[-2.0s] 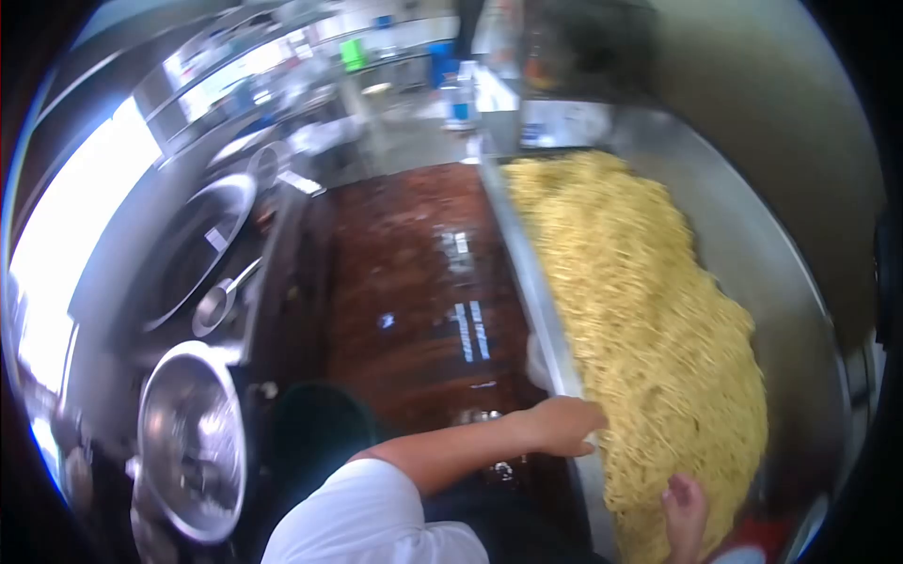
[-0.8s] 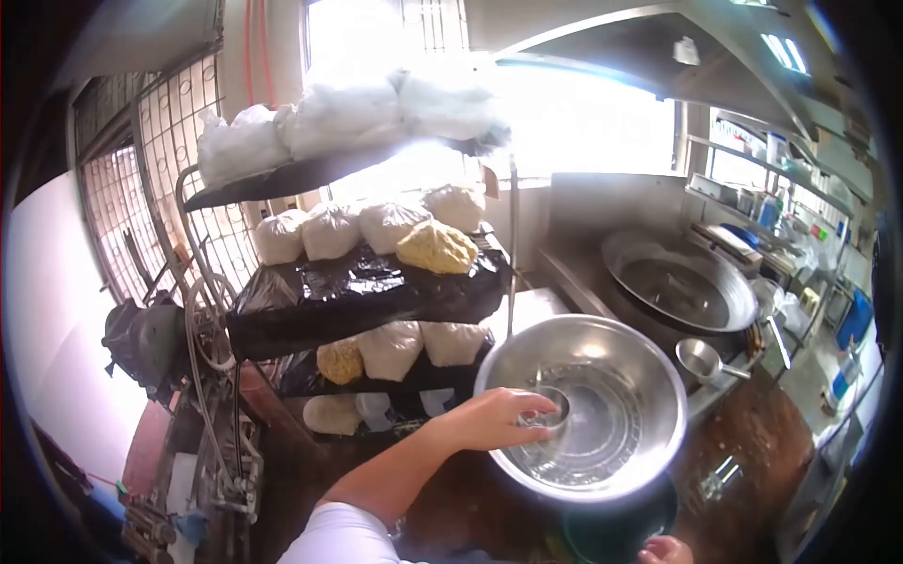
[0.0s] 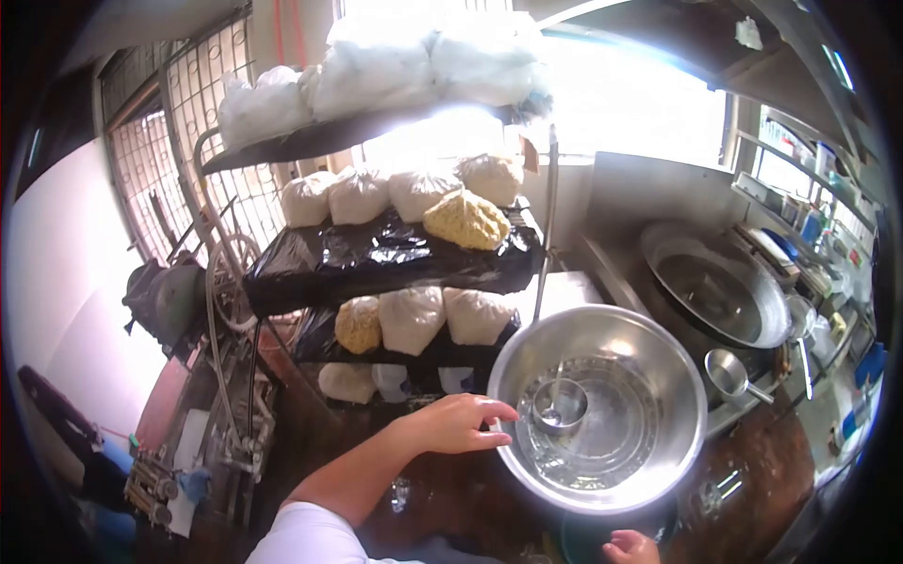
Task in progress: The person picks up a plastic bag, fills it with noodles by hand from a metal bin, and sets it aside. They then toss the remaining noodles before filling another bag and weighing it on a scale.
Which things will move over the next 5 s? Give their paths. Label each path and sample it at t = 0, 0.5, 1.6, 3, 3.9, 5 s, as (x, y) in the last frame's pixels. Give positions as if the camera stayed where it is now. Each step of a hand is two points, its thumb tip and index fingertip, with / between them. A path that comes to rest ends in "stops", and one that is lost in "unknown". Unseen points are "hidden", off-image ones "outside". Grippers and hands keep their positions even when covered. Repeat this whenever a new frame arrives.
left hand: (508, 438)/(515, 416) (454, 470)/(457, 440) (461, 474)/(464, 446) (342, 511)/(339, 482) (443, 472)/(449, 447) (783, 535)/(786, 526)
right hand: (608, 546)/(618, 533) (611, 539)/(618, 522) (613, 544)/(620, 530) (573, 561)/(577, 547) (595, 563)/(602, 548) unknown

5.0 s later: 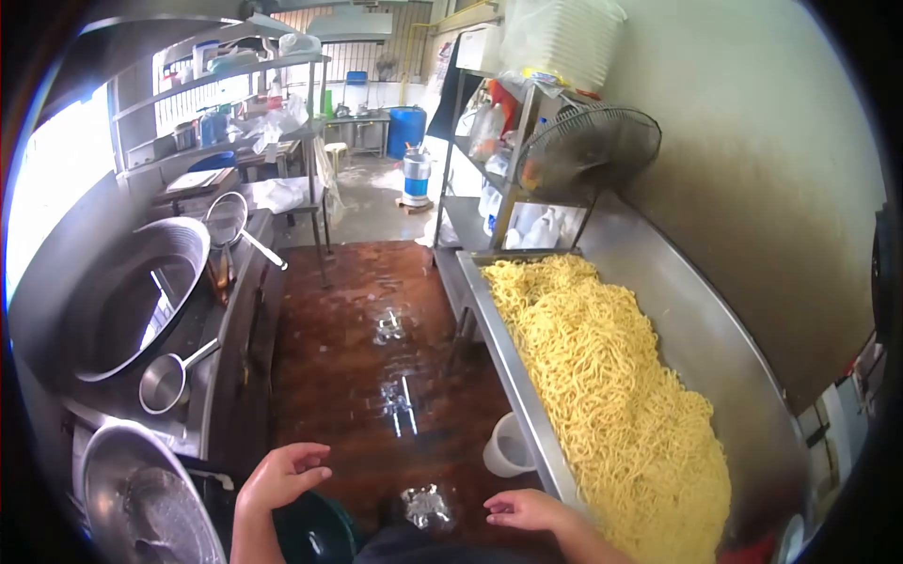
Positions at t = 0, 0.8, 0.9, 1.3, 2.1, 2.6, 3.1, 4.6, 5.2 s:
clear plastic bag: hidden hidden hidden hidden hidden hidden (489, 139) (479, 164) (455, 181)
pile of yellow noodles: (621, 395) (583, 331) (587, 341) (585, 346) (586, 352) (595, 363) (593, 384) stops
left hand: (326, 473)/(323, 451) (388, 265)/(389, 263) (394, 262)/(395, 260) (406, 239)/(407, 240) (437, 201)/(444, 204) (451, 177)/(456, 179) (498, 148)/(501, 142) (455, 185)/(462, 172) (431, 177)/(448, 192)
right hand: (489, 518)/(488, 504) (542, 311)/(555, 307) (566, 310)/(578, 304) (574, 312)/(582, 313) (502, 270)/(520, 265) (504, 263)/(525, 264) (475, 240)/(484, 245) (452, 168)/(455, 167) (446, 175)/(454, 170)

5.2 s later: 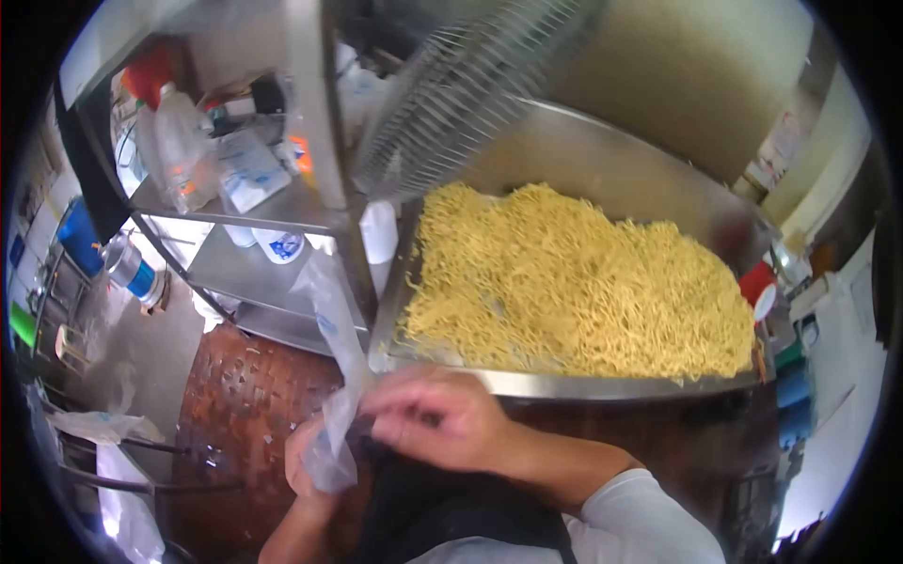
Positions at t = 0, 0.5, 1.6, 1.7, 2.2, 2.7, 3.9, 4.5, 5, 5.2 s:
clear plastic bag: (336, 374) (553, 407) (434, 432) (448, 427) (422, 427) (418, 447) (494, 343) (490, 302) (477, 316) (470, 319)
pile of yellow noodles: (571, 289) (571, 289) (587, 286) (588, 283) (584, 285) (573, 263) (635, 267) (640, 268) (607, 253) (596, 257)
left hand: (337, 457)/(342, 393) (563, 420)/(586, 388) (382, 415)/(387, 428) (391, 412)/(398, 425) (351, 409)/(363, 411) (363, 455)/(371, 457) (494, 257)/(500, 257) (459, 256)/(457, 257) (444, 309)/(446, 314) (437, 317)/(440, 322)
right hand: (382, 434)/(370, 401) (563, 434)/(576, 373) (537, 280)/(535, 256) (545, 269)/(545, 247) (664, 241)/(665, 225) (467, 321)/(436, 313) (579, 222)/(566, 226) (485, 304)/(472, 307) (475, 245)/(457, 202) (461, 242)/(452, 217)

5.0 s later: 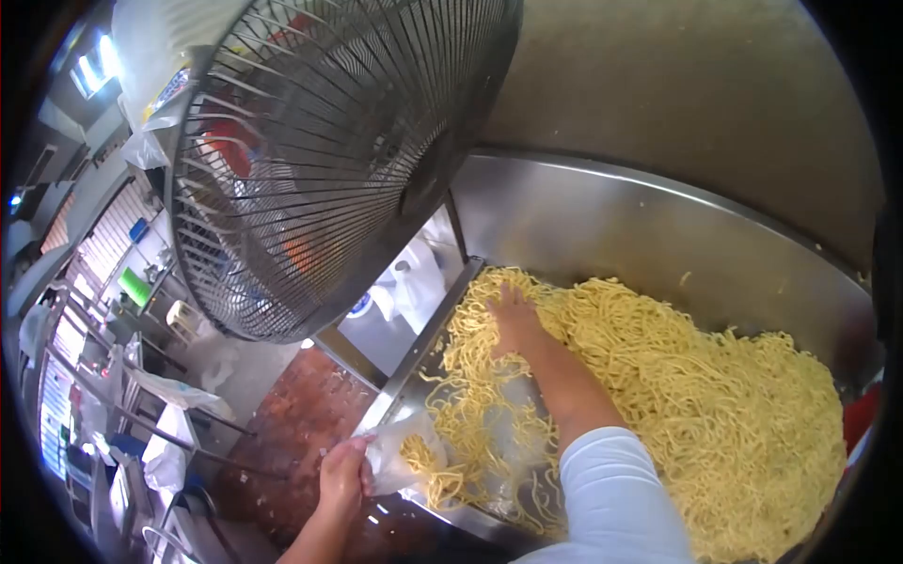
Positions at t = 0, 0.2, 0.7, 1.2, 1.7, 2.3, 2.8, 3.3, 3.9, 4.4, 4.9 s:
clear plastic bag: (406, 454) (410, 451) (406, 456) (397, 462) (383, 459) (376, 456) (394, 448) (407, 458) (400, 447) (420, 450) (413, 444)
pile of yellow noodles: (663, 395) (652, 393) (649, 422) (637, 447) (588, 462) (588, 462) (666, 410) (678, 439) (652, 493) stops
left hand: (359, 439)/(374, 441) (362, 441)/(376, 443) (376, 427)/(394, 429) (367, 427)/(386, 429) (355, 398)/(373, 396) (357, 396)/(374, 394) (352, 425)/(365, 429) (372, 419)/(387, 420) (476, 412)/(483, 400) (523, 481)/(535, 447) (474, 431)/(468, 415)
right hand: (499, 352)/(490, 297) (492, 343)/(492, 311) (490, 285)/(494, 260) (502, 282)/(517, 259) (424, 458)/(426, 409) (376, 448)/(379, 443) (564, 344)/(562, 310) (575, 358)/(585, 335) (488, 453)/(502, 406) (544, 458)/(541, 449) (628, 414)/(626, 399)

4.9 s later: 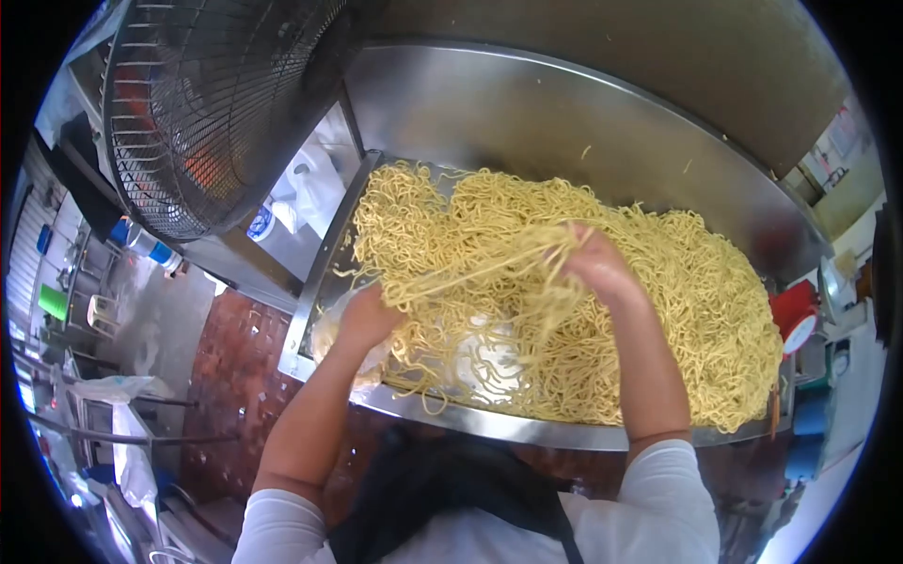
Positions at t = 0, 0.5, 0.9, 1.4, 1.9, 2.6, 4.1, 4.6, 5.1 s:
clear plastic bag: (343, 338) (355, 353) (347, 362) (341, 354) (312, 360) (350, 348) (340, 336) (346, 336) (314, 331)
pile of yellow noodles: (607, 296) (607, 296) (607, 296) (607, 296) (607, 296) (583, 289) stops
left hand: (399, 311)/(389, 297) (380, 299)/(382, 281) (356, 324)/(356, 297) (305, 273)/(308, 263) (292, 303)/(277, 286) (327, 354)/(312, 332) (305, 299)/(313, 307) (325, 285)/(339, 278) (260, 281)/(279, 281)
right hand: (550, 257)/(545, 246) (405, 334)/(410, 262) (380, 320)/(374, 296) (369, 297)/(366, 271) (336, 331)/(323, 317) (488, 310)/(484, 298) (405, 292)/(379, 294) (339, 283)/(327, 282) (373, 269)/(362, 247)

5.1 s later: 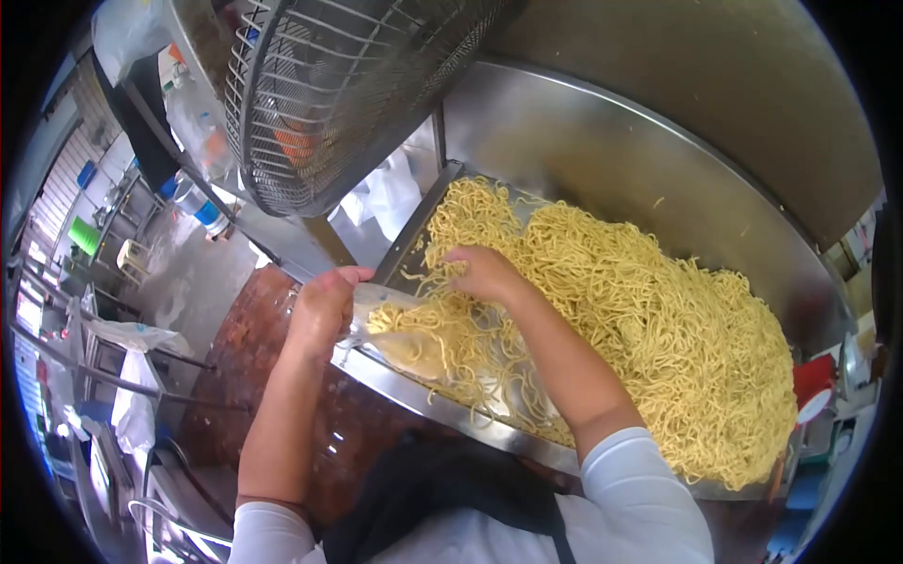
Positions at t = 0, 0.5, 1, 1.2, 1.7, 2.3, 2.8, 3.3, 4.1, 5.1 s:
clear plastic bag: (398, 331) (386, 338) (382, 338) (380, 339) (368, 340) (392, 336) (385, 338) (385, 339) (377, 346) (406, 352)
pile of yellow noodles: (642, 331) (639, 312) (641, 313) (637, 324) (631, 332) (657, 321) (674, 351) (665, 356) stops
left hand: (352, 272)/(368, 275) (339, 345)/(350, 347) (346, 338)/(357, 335) (352, 329)/(361, 327) (320, 312)/(329, 300) (351, 339)/(359, 330) (332, 333)/(342, 322) (332, 314)/(342, 303) (323, 338)/(330, 326) (348, 316)/(356, 306)
right hand: (455, 280)/(446, 257) (479, 254)/(472, 209) (489, 215)/(501, 190) (588, 180)/(591, 161) (504, 404)/(501, 353) (589, 235)/(601, 225) (759, 313)/(759, 324) (729, 351)/(752, 338) (453, 308)/(450, 305) (770, 162)/(755, 149)

